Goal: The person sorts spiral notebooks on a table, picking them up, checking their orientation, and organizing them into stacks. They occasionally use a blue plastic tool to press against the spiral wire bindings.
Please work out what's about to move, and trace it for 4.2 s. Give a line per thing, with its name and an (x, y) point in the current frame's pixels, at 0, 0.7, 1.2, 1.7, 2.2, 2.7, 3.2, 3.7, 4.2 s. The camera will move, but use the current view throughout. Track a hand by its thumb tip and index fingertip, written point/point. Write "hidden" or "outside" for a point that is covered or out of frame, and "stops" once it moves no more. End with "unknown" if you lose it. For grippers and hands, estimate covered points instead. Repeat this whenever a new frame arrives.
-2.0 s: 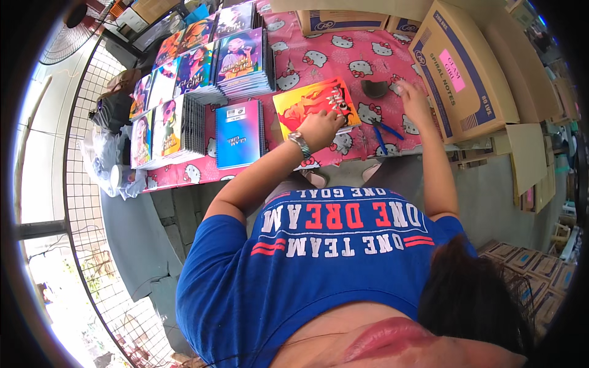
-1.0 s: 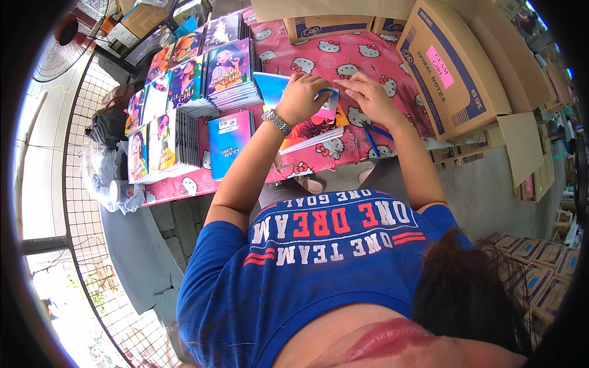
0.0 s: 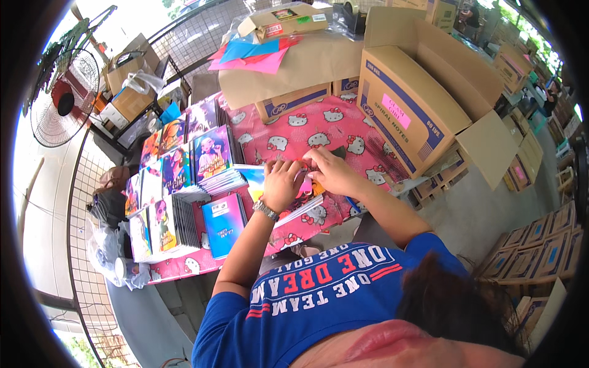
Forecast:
orange and blue Glam Girl notebook: (273, 183) (278, 179) (292, 181) (294, 181) (291, 183) (297, 184) (300, 188) (297, 190) (292, 173)
dark gray-green pad: (339, 153) (309, 168) (314, 170) (326, 169) (304, 166) (300, 168) (301, 159) (292, 156) hidden
left hand: (301, 174)/(301, 164) (297, 184)/(288, 171) (307, 191)/(300, 178) (306, 192)/(299, 176) (289, 184)/(283, 169) (296, 185)/(285, 172) (281, 179)/(278, 170) (278, 175)/(274, 167) (272, 168)/(270, 164)
right hand: (306, 166)/(305, 152) (314, 169)/(296, 167) (325, 175)/(308, 171) (326, 172)/(308, 169) (306, 166)/(293, 166) (308, 174)/(296, 170) (302, 159)/(284, 156) (295, 152)/(279, 152) (330, 166)/(331, 148)

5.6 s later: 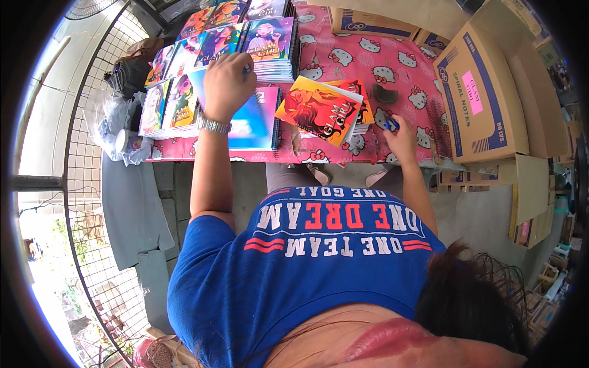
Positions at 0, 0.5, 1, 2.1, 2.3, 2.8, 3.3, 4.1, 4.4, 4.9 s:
orange and blue Glam Girl notebook: (235, 112) (248, 121) (256, 114) stops
orange and blue Glam Girl notebook: (319, 110) (319, 110) (319, 110) (322, 83) (327, 82) (331, 86) (332, 87) (326, 90) stops
blue-handled pliers: (391, 125) (398, 135) stops
left hand: (248, 71)/(250, 65) (255, 115)/(238, 101) (305, 131)/(303, 102) (351, 88)/(351, 79) (357, 86)/(351, 79) (356, 87)/(353, 80) (355, 89)/(354, 83) (345, 91)/(344, 83) (343, 90)/(350, 81) (343, 94)/(350, 86)
right hand: (385, 129)/(394, 115) (422, 113)/(429, 108) (439, 98)/(442, 93) (374, 86)/(372, 75) (375, 88)/(374, 77) (372, 85)/(368, 81) (371, 91)/(368, 83) (359, 96)/(357, 88) (362, 90)/(363, 88) (357, 98)/(362, 89)

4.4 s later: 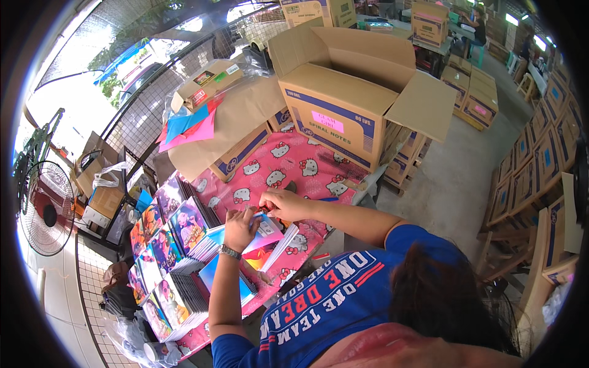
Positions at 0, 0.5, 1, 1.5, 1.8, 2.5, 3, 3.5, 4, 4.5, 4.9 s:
dark gray-green pad: (290, 188) (290, 188) (290, 188) (290, 188) (290, 188) (283, 196) (264, 197) (274, 207) (266, 212) (256, 212) (252, 213)
left hand: (258, 219)/(255, 210) (259, 222)/(258, 213) (259, 219)/(256, 214) (261, 219)/(259, 210) (262, 220)/(259, 211) (261, 220)/(254, 217) (260, 229)/(250, 225) (271, 231)/(260, 221) (269, 230)/(256, 223) (256, 233)/(242, 225) (255, 230)/(242, 223)
right hand: (264, 210)/(265, 207) (267, 218)/(264, 209) (259, 215)/(265, 210) (263, 211)/(263, 202) (264, 213)/(262, 205) (282, 208)/(277, 195) (264, 203)/(253, 201) (278, 209)/(262, 213) (272, 218)/(264, 219) (256, 214)/(247, 216) (257, 218)/(249, 217)

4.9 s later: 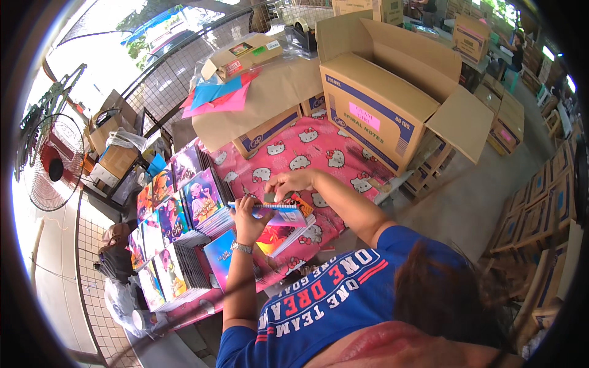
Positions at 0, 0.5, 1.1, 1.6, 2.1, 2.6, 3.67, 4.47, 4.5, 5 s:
orange and blue Glam Girl notebook: (269, 213) (279, 216) (277, 213) (276, 188) (265, 200) (269, 202) (223, 262) stops
orange and blue Glam Girl notebook: (281, 232) (281, 232) (281, 232) (281, 232) (281, 232) (281, 232) (281, 232) (277, 217) (277, 217) (260, 208)
blue-handled pliers: hidden hidden hidden hidden (337, 206) (262, 222) (331, 205) (338, 209) stops
dark gray-green pad: (272, 196) (271, 191) (258, 197) (278, 197) (298, 197) stops
left hand: (271, 213)/(259, 204) (254, 214)/(253, 204) (255, 212)/(248, 206) (250, 201)/(248, 196) (248, 205)/(245, 202) (252, 210)/(248, 209) (218, 286)/(211, 285) (297, 230)/(300, 218) (297, 230)/(301, 218) (276, 196)/(272, 189)
right hand: (277, 201)/(268, 199) (270, 194)/(257, 195) (261, 199)/(253, 200) (304, 179)/(305, 168) (344, 213)/(346, 192) (283, 228)/(269, 206) (340, 206)/(340, 188) (351, 161)/(351, 156) (352, 159)/(350, 154) (297, 182)/(291, 178)

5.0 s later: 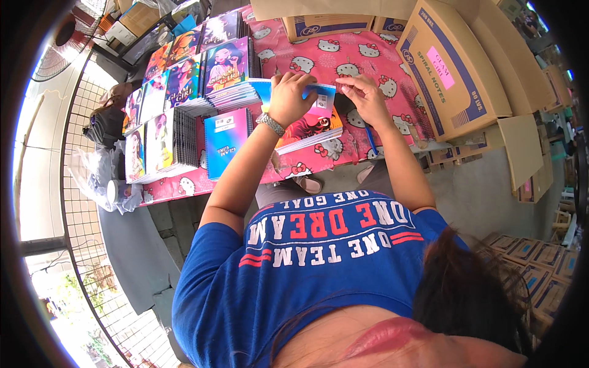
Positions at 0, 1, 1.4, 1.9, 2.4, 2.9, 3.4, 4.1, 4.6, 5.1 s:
orange and blue Glam Girl notebook: (293, 98) (291, 97) (292, 96) (290, 99) (291, 102) (308, 108) (308, 107) (307, 110) (309, 114) (313, 115)
dark gray-green pad: (343, 104) (343, 104) (343, 104) (337, 100) (336, 79) (360, 106) (341, 102) (329, 96) (339, 94) (316, 91)
left hand: (314, 92)/(312, 83) (328, 93)/(331, 80) (327, 96)/(325, 88) (316, 106)/(318, 97) (311, 114)/(305, 97) (322, 124)/(318, 105) (321, 122)/(314, 104) (309, 115)/(303, 98) (306, 112)/(299, 97) (291, 101)/(292, 90)
right hand: (345, 88)/(340, 81) (339, 94)/(340, 82) (337, 87)/(335, 80) (337, 108)/(342, 94) (329, 95)/(323, 85) (357, 108)/(336, 102) (335, 113)/(323, 105) (324, 98)/(313, 92) (340, 91)/(315, 86) (313, 94)/(298, 89)

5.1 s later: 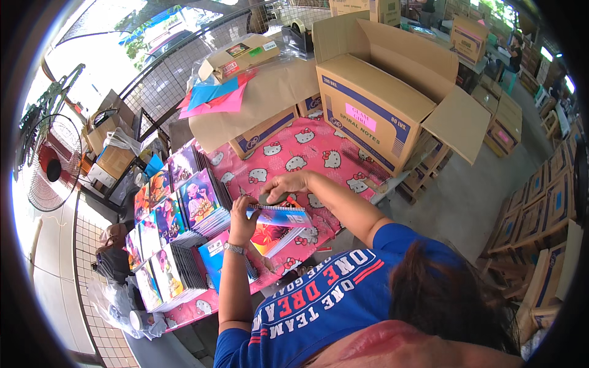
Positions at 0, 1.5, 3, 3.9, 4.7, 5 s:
orange and blue Glam Girl notebook: (279, 216) (260, 208) (219, 267) (221, 261) stops
orange and blue Glam Girl notebook: (274, 234) (274, 234) (274, 234) (269, 221) (251, 209) (253, 215)
blue-handled pliers: hidden (321, 204) (320, 211) (327, 215) stops
dark gray-green pad: (271, 198) (307, 186) (307, 186) (307, 186) hidden hidden
left hand: (259, 211)/(255, 202) (244, 211)/(242, 208) (219, 235)/(216, 225) (294, 231)/(292, 222) (275, 198)/(272, 193) (278, 201)/(274, 196)
right hand: (270, 201)/(260, 201) (326, 204)/(329, 190) (333, 212)/(329, 197) (330, 155)/(329, 149) (293, 190)/(285, 185) (292, 192)/(282, 188)

